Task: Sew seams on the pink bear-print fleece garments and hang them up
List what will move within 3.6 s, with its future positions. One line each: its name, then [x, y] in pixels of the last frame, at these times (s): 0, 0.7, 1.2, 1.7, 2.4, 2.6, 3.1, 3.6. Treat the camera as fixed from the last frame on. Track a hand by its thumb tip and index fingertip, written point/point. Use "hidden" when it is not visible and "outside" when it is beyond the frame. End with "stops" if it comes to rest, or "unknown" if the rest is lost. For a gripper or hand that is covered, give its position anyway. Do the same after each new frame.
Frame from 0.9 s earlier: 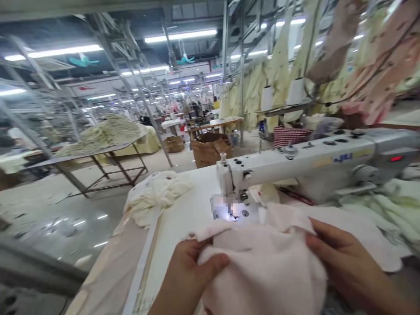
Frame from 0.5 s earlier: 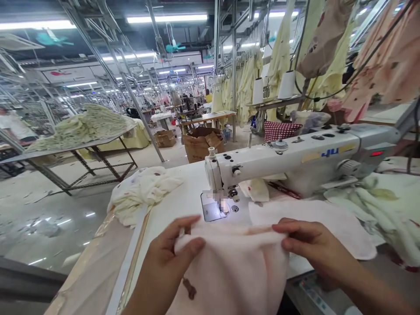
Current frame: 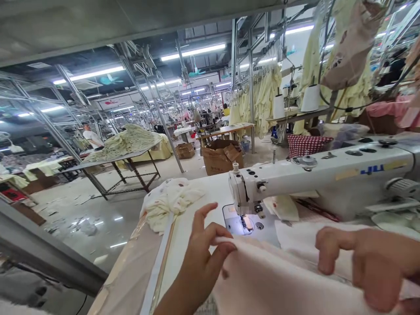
pink bear-print fleece garment: [269, 284] [232, 278] [228, 262] [229, 261] [224, 252] [219, 241] [208, 227] [210, 260]
left hand: [231, 241]/[231, 244] [242, 235]/[241, 227] [257, 256]/[248, 233] [253, 243]/[250, 230] [271, 285]/[274, 280] [264, 267]/[266, 262] [243, 225]/[244, 227] [264, 288]/[268, 278]

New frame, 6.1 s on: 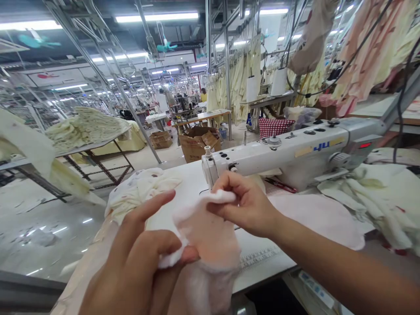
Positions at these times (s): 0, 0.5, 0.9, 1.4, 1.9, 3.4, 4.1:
pink bear-print fleece garment: [207, 254] [181, 246] [186, 248] [181, 248] [190, 252] [180, 235] [183, 221]
left hand: [190, 249]/[183, 249] [183, 175]/[180, 175] [208, 223]/[212, 226] [213, 219]/[214, 222] [211, 218]/[214, 223] [219, 225]/[222, 215] [215, 211]/[218, 210]
right hand: [201, 213]/[212, 204] [230, 266]/[223, 219] [230, 261]/[224, 253] [209, 260]/[216, 264] [232, 262]/[228, 253] [237, 239]/[232, 244] [237, 235]/[230, 238]

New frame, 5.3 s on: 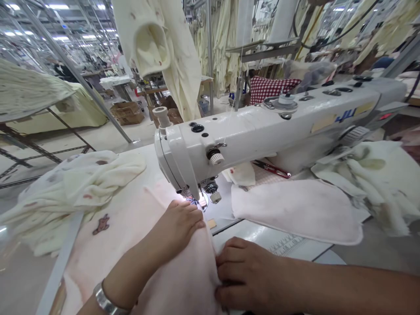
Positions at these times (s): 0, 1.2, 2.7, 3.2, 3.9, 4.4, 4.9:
pink bear-print fleece garment: [141, 249] [141, 256] [133, 247] [135, 245] [136, 213] [130, 233] [121, 260]
left hand: [205, 219]/[197, 232] [198, 218]/[195, 225] [193, 220]/[198, 208] [194, 226]/[201, 221] [186, 200]/[186, 201] unknown
right hand: [223, 301]/[222, 299] [216, 229]/[214, 232] [209, 254]/[206, 254] [215, 250]/[212, 251] [206, 221]/[203, 214] unknown

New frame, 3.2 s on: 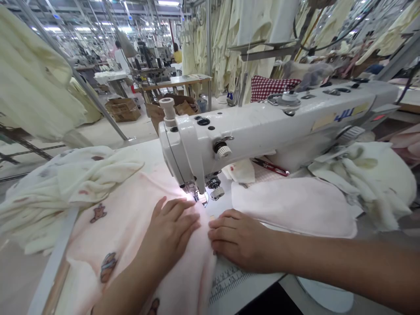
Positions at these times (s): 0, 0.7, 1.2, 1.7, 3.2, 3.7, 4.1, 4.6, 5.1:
pink bear-print fleece garment: [135, 241] [135, 209] [129, 229] [121, 256] [115, 245] [125, 232] [142, 258] [172, 264] [176, 260]
left hand: [195, 222]/[201, 217] [186, 197]/[186, 198] unknown
right hand: [217, 245]/[213, 246] [206, 217]/[203, 211] unknown

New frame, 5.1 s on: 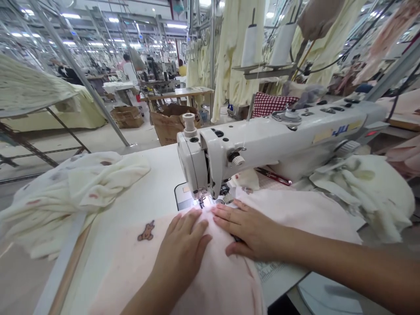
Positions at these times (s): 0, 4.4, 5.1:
pink bear-print fleece garment: [184, 267] [124, 267] [124, 267]
rounded pale pink fleece piece: [305, 214] [278, 210] [275, 245]
left hand: [205, 233]/[208, 224] [239, 230]/[229, 209] [254, 241]/[254, 231]
right hand: [226, 254]/[212, 218] [339, 190]/[340, 166] [314, 235]/[296, 226]

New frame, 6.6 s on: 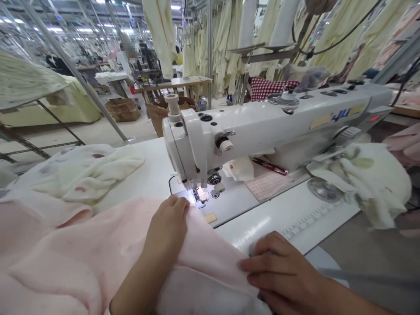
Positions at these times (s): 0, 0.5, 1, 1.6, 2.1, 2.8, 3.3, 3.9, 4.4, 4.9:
pink bear-print fleece garment: [105, 258] [106, 254] [122, 250] [140, 242] [112, 227] [94, 254] [61, 307] [111, 282] [105, 301] [112, 264]
rounded pale pink fleece piece: [207, 271] [212, 266] [222, 267] [224, 260] [176, 226] [190, 268] outside [182, 280] [177, 271] [168, 278]
left hand: [185, 205]/[189, 212] [200, 229]/[200, 208] [209, 233]/[208, 219] [214, 249]/[207, 219] [184, 193]/[183, 182] [183, 214]/[180, 214] outside [110, 289]/[96, 249] [93, 274]/[107, 266] [56, 197]/[70, 203]
right hand: [262, 285]/[249, 284] [259, 276]/[246, 272] [257, 267]/[249, 265] [256, 261]/[251, 260] [208, 217]/[205, 215] [227, 253]/[232, 242] [257, 264]/[248, 275] [269, 273]/[278, 259] [239, 229]/[233, 232] [220, 293]/[215, 297]

